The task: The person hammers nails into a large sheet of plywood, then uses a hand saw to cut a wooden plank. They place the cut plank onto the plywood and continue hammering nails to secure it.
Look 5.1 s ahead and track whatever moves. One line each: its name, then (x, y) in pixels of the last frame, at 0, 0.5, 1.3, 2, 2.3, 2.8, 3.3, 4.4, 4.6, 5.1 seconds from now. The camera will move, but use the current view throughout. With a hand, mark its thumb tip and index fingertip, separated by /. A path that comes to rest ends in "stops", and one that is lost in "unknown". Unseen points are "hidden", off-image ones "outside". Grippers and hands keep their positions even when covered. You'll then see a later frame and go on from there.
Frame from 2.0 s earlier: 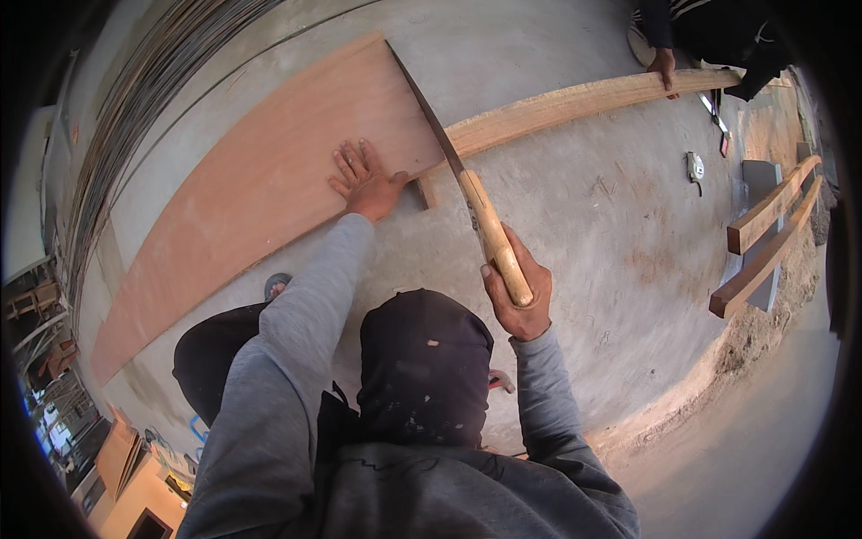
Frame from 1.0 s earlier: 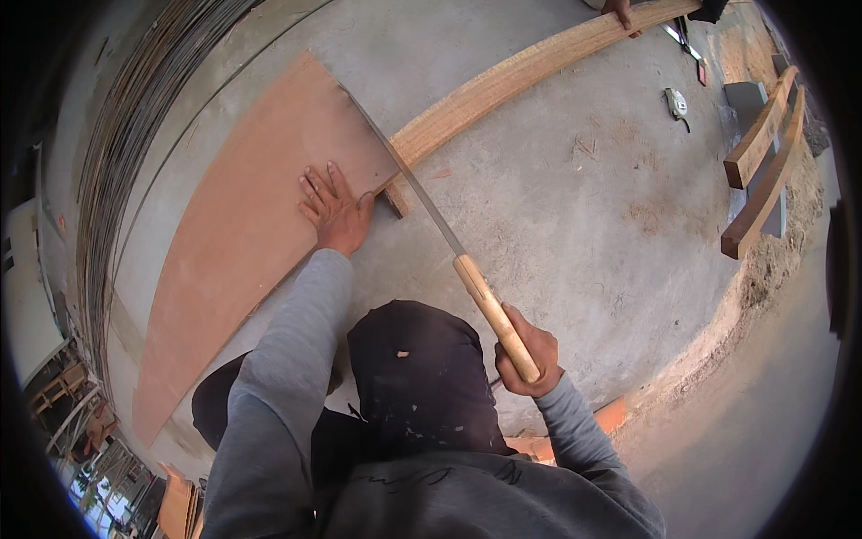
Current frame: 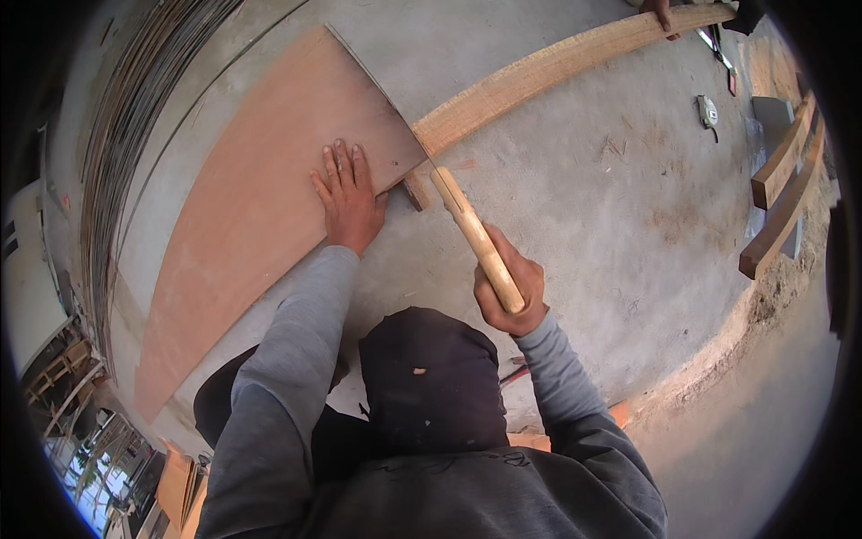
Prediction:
hand saw with wooden handle: (431, 164) (421, 149) (406, 128) (470, 229) (469, 225) (482, 259) (442, 180) (452, 205) (413, 139) (469, 225)
right hand: (487, 282)/(491, 233) (479, 286)/(485, 229) (458, 257)/(464, 197) (520, 333)/(521, 291) (515, 333)/(515, 288) (522, 339)/(524, 298) (491, 291)/(491, 245) (511, 338)/(514, 301) (482, 290)/(481, 248) (510, 322)/(515, 281)

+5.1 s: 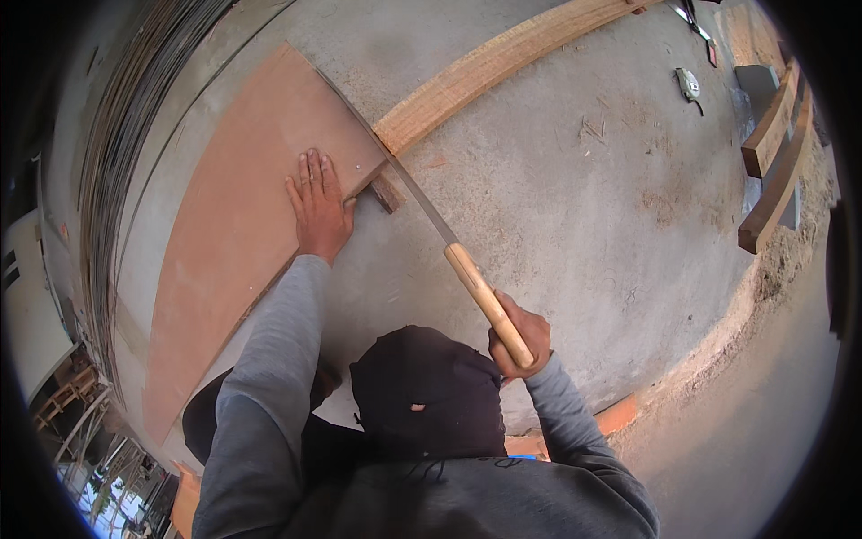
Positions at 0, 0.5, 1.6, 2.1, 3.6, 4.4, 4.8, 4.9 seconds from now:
hand saw with wooden handle: (438, 222) (446, 233) (439, 222) (415, 188) (397, 160) (596, 212) (513, 183) (494, 183)
long wooden plank: (515, 47) (515, 47) (515, 47) (515, 47) (515, 47) (556, 38) (465, 39) (442, 50)
left hand: (348, 199)/(324, 156) (350, 198)/(324, 155) (348, 197)/(324, 155) (351, 196)/(324, 154) (344, 191)/(320, 149) (434, 137)/(410, 92) (245, 243)/(221, 196) (232, 252)/(210, 211)
right hand: (491, 320)/(490, 276) (494, 314)/(490, 275) (478, 294)/(474, 255) (455, 275)/(459, 250) (450, 252)/(445, 211) (583, 407)/(607, 367) (561, 367)/(587, 321) (553, 360)/(576, 315)

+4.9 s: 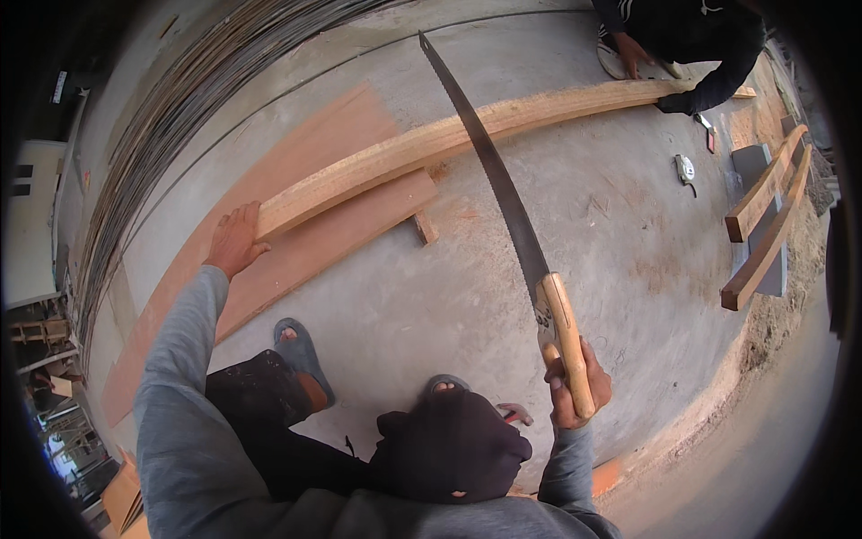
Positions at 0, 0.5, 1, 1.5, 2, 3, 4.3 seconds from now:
hand saw with wooden handle: (520, 226) (484, 221) (486, 223) (475, 205) (488, 202) (508, 199) (486, 201)
long wooden plank: (496, 119) (475, 130) (468, 131) (460, 133) (463, 134) (453, 139) (470, 130)
left hand: (267, 248)/(259, 203) (405, 168)/(390, 129) (440, 146)/(416, 134) (439, 146)/(416, 138) (449, 143)/(424, 139) (458, 139)/(430, 132) (428, 169)/(417, 137)
right hand: (553, 382)/(576, 340) (517, 346)/(535, 304) (510, 319)/(524, 275) (502, 318)/(519, 270) (518, 326)/(543, 290) (541, 315)/(558, 279) (520, 305)/(530, 260)

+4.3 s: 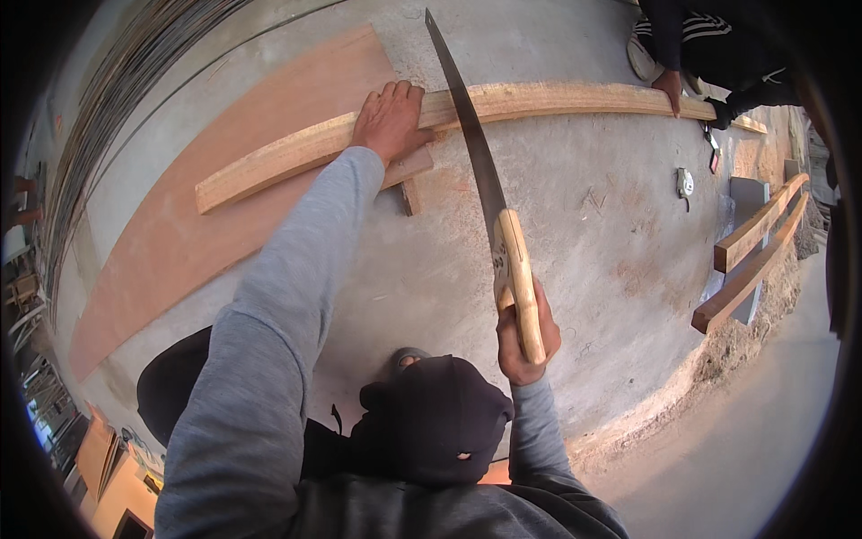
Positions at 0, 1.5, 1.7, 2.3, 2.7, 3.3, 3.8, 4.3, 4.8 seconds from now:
hand saw with wooden handle: (489, 186) (463, 81) (484, 175) (462, 101) (487, 178) (466, 86) (478, 135) (490, 199) (496, 226)
right hand: (507, 302)/(526, 259) (487, 211)/(508, 165) (508, 289)/(528, 242) (493, 214)/(515, 168) (512, 274)/(528, 229) (482, 192)/(500, 147) (498, 251)/(518, 205) (510, 303)/(522, 260) (515, 315)/(528, 274)

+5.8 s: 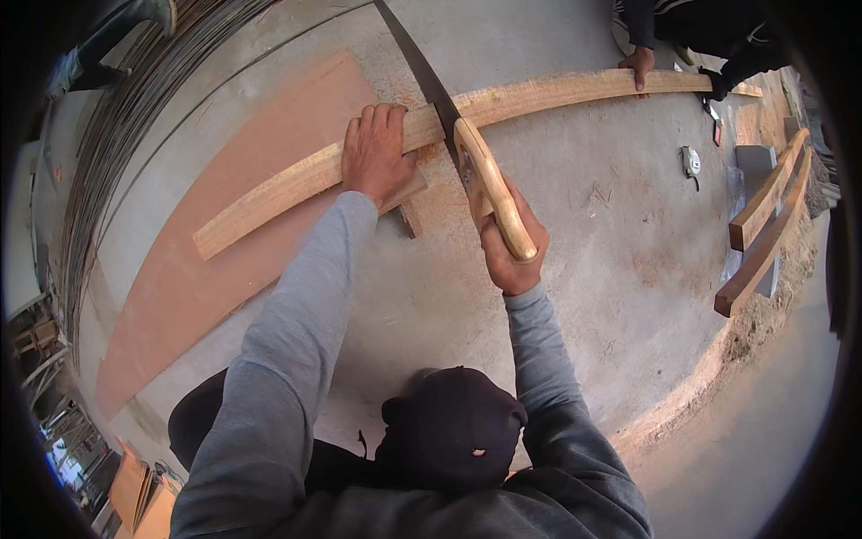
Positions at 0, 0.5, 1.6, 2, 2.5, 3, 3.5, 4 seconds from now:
hand saw with wooden handle: (455, 128) (447, 115) (465, 281) (423, 336) stops
large curved plywood sheet: (215, 232) (215, 232) (215, 232) (206, 258) (197, 265) (189, 262) (208, 295) (219, 314)
long wooden plank: (471, 109) (479, 98) (600, 73) stops
short sawn plank piece: hidden hidden (284, 334) (211, 396) (244, 430) (236, 426) stops
left hand: (409, 150)/(400, 108) (403, 144)/(390, 103) (397, 376)/(398, 354) (254, 377)/(243, 350) (236, 373)/(226, 366) (181, 336)/(197, 317) (199, 346)/(213, 340) (205, 373)/(214, 364)
right hand: (505, 267)/(517, 221) (492, 262)/(504, 218) (529, 286)/(535, 264) (433, 167)/(445, 157) (449, 131)/(459, 138) (467, 98)/(479, 111) (491, 177)/(501, 163) (492, 234)/(505, 228)

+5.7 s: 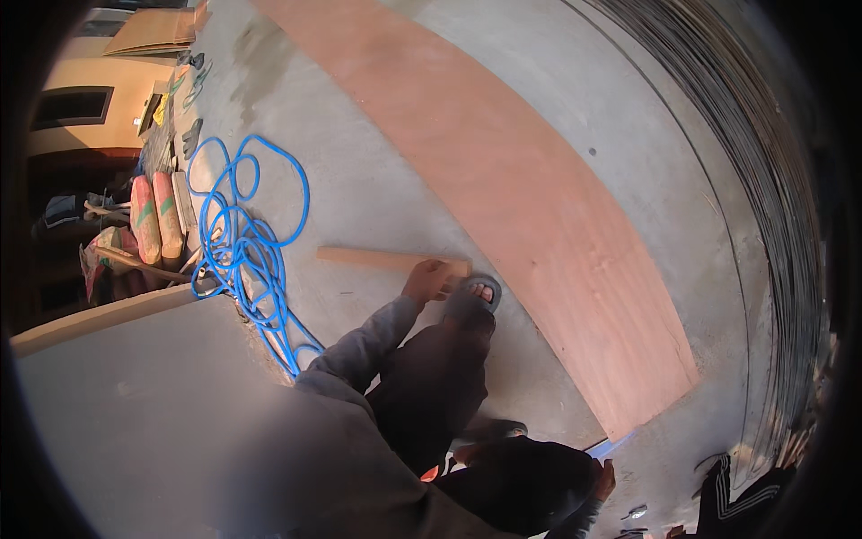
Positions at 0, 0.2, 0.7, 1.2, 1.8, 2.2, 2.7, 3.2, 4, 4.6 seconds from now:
large curved plywood sheet: (505, 182) (505, 182) (505, 182) (505, 182) (505, 182) (505, 182) (383, 82) (319, 107) (318, 131) (385, 61)
left hand: (450, 263)/(452, 270) (354, 318)/(355, 321) (250, 403)/(254, 409) (185, 221)/(192, 227) (196, 86)/(202, 82) (336, 40)/(349, 28) (362, 7)/outside (266, 25)/(262, 20) (258, 43)/(264, 46) outside/(290, 1)
right hand: (610, 459)/(605, 457) (599, 501)/(594, 498) (589, 501)/(584, 491) (490, 500)/(502, 493) (404, 172)/(450, 156) (451, 72)/(475, 53) (429, 57)/(447, 46) (314, 113)/(319, 106) (355, 163)/(366, 174) (424, 77)/(438, 87)

